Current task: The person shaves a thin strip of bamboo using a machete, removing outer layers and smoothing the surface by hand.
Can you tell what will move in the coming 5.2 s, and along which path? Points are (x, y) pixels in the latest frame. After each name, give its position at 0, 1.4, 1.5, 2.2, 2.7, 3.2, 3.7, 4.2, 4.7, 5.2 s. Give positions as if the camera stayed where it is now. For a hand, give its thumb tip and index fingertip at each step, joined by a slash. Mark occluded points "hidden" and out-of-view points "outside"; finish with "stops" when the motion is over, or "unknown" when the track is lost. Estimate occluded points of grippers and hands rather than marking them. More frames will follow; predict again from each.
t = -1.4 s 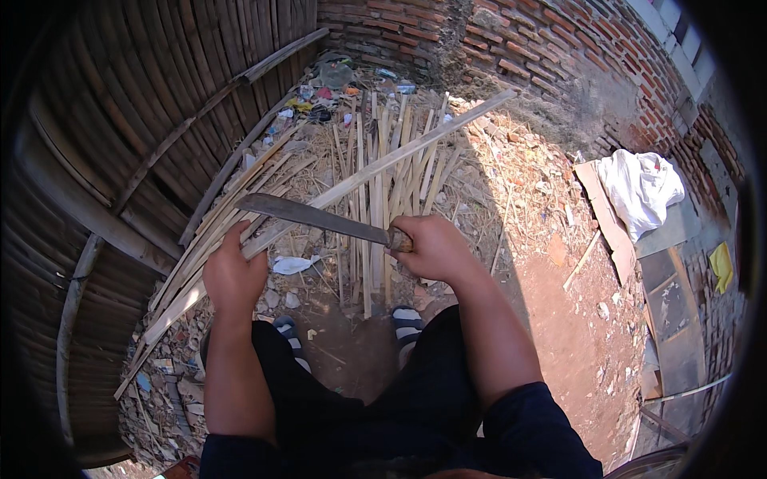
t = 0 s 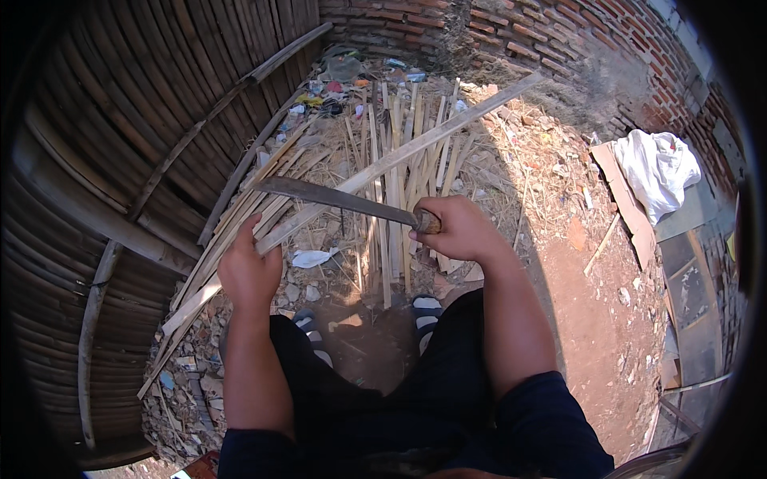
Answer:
machete with wooden handle: (354, 202) (405, 153) (429, 134) (431, 132) (398, 155) (345, 226) (386, 176) (456, 128) (373, 185) (352, 212)
right hand: (415, 235)/(423, 219) (441, 209)/(449, 197) (454, 198)/(464, 189) (453, 195)/(467, 187) (435, 211)/(446, 199) (414, 248)/(421, 232) (435, 224)/(444, 208) (466, 195)/(477, 184) (430, 227)/(436, 210) (419, 237)/(428, 219)

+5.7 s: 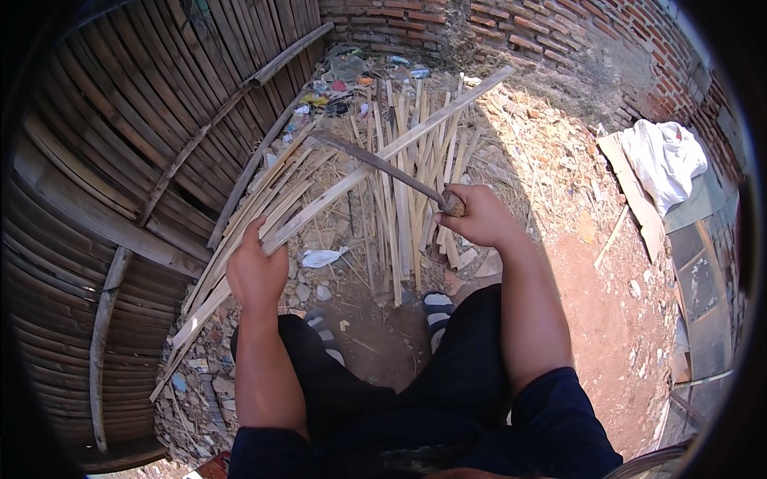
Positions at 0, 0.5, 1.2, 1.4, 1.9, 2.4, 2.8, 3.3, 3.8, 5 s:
machete with wooden handle: (391, 170) (444, 120) (429, 124) (356, 191) (421, 137) (445, 122) (346, 218) (398, 158) (454, 122) (442, 129)
right hand: (439, 218)/(448, 204) (459, 183)/(471, 173) (459, 189)/(468, 178) (425, 220)/(432, 206) (455, 194)/(464, 182) (462, 187)/(470, 173) (421, 235)/(422, 217) (447, 209)/(453, 193) (465, 185)/(477, 174) (452, 196)/(460, 186)

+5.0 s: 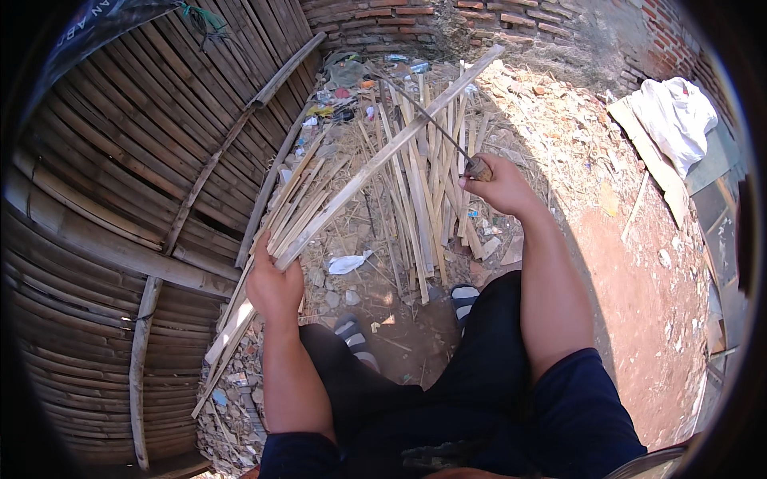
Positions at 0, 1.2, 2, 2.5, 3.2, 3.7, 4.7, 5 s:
machete with wooden handle: (435, 123) (371, 180) (450, 116) (370, 187) (371, 177) (352, 219) (442, 132) (365, 216)
long thin bamboo strip: (357, 181) (358, 187) (347, 186) (350, 185) (338, 195) (350, 196) (355, 207) (363, 196)
left hand: (291, 261)/(267, 235) (295, 261)/(273, 240) (285, 262)/(263, 240) (285, 265)/(266, 242) (298, 260)/(278, 240) (307, 258)/(287, 242) (303, 264)/(286, 240) (299, 262)/(281, 237)
right hand: (456, 189)/(464, 177) (438, 214)/(444, 198) (470, 178)/(480, 169) (435, 216)/(444, 203) (431, 214)/(438, 198) (421, 229)/(426, 212) (467, 190)/(476, 177) (436, 232)/(440, 213)

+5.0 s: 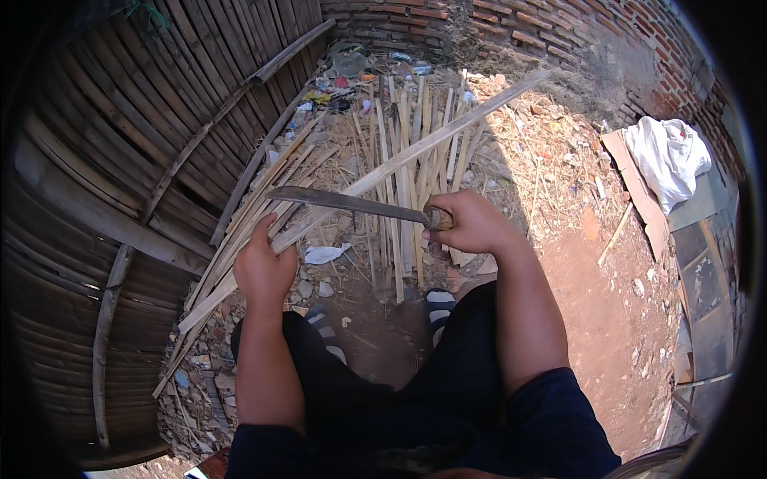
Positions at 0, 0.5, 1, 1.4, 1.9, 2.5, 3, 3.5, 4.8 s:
machete with wooden handle: (362, 205) (363, 199) (462, 121) (358, 200) (383, 168) (460, 116) (474, 115) (384, 176) (345, 214)
long thin bamboo strip: (362, 184) (366, 178) (360, 181) (367, 187) (365, 180) (361, 169) (349, 179) (357, 181) (369, 178)
right hand: (432, 232)/(437, 213) (431, 226)/(434, 208) (474, 182)/(486, 172) (426, 227)/(431, 209) (440, 208)/(447, 193) (472, 185)/(480, 176) (467, 184)/(475, 180) (435, 218)/(441, 201) (416, 235)/(425, 217)

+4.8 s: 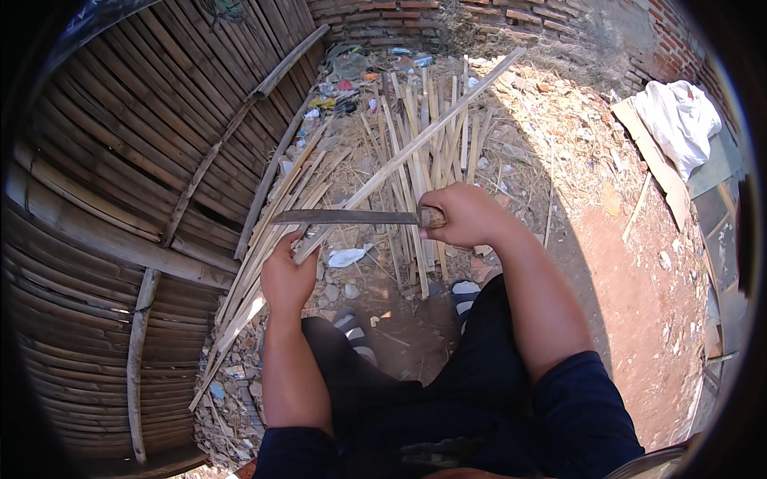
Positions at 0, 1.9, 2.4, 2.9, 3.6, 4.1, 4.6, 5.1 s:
machete with wooden handle: (357, 217) (357, 199) (365, 193) (403, 144) (383, 177) (438, 126) (438, 123) (359, 215)
long thin bamboo strip: (378, 178) (390, 178) (383, 172) (380, 170) (376, 167) (366, 159) (374, 173) (382, 172)
left hand: (316, 248)/(297, 234) (344, 259)/(313, 230) (339, 252)/(306, 227) (341, 251)/(308, 226) (336, 249)/(303, 228) (326, 246)/(293, 226) stops
right hand: (430, 231)/(438, 211) (426, 222)/(433, 202) (434, 219)/(444, 201) (451, 193)/(464, 182) (447, 213)/(455, 197) (468, 185)/(477, 173) (466, 180)/(476, 170) (437, 227)/(440, 209)

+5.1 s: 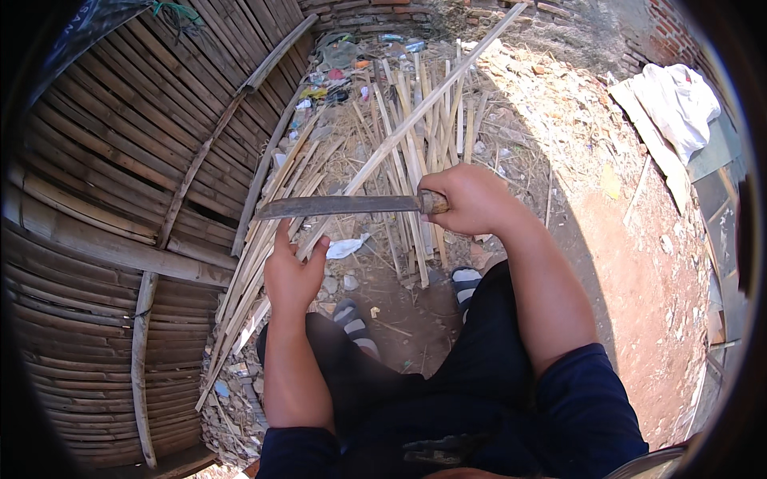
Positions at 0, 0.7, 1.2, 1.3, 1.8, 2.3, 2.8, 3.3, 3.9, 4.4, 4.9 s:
machete with wooden handle: (352, 205) (355, 206) (369, 188) (359, 207) (379, 171) (436, 102) (406, 134) (362, 209) (378, 173) (454, 100) (409, 129)
long thin bamboo strip: (375, 159) (368, 158) (367, 164) (370, 167) (368, 159) (358, 156) (356, 153) (359, 161) (357, 156) (353, 152) (348, 155)
left hand: (325, 240)/(287, 217) (309, 240)/(280, 218) (307, 243)/(281, 217) (308, 244)/(281, 218) (308, 240)/(282, 218) (300, 240)/(274, 218) (299, 241)/(274, 220) (303, 242)/(279, 224) (299, 241)/(275, 220) stops
right hand: (434, 215)/(437, 195) (435, 214)/(437, 194) (445, 208)/(453, 191) (438, 215)/(445, 198) (447, 205)/(453, 188) (472, 167)/(481, 155) (460, 188)/(467, 172) (440, 221)/(446, 200) (449, 207)/(456, 187) (480, 161)/(489, 148) (459, 180)/(467, 162)

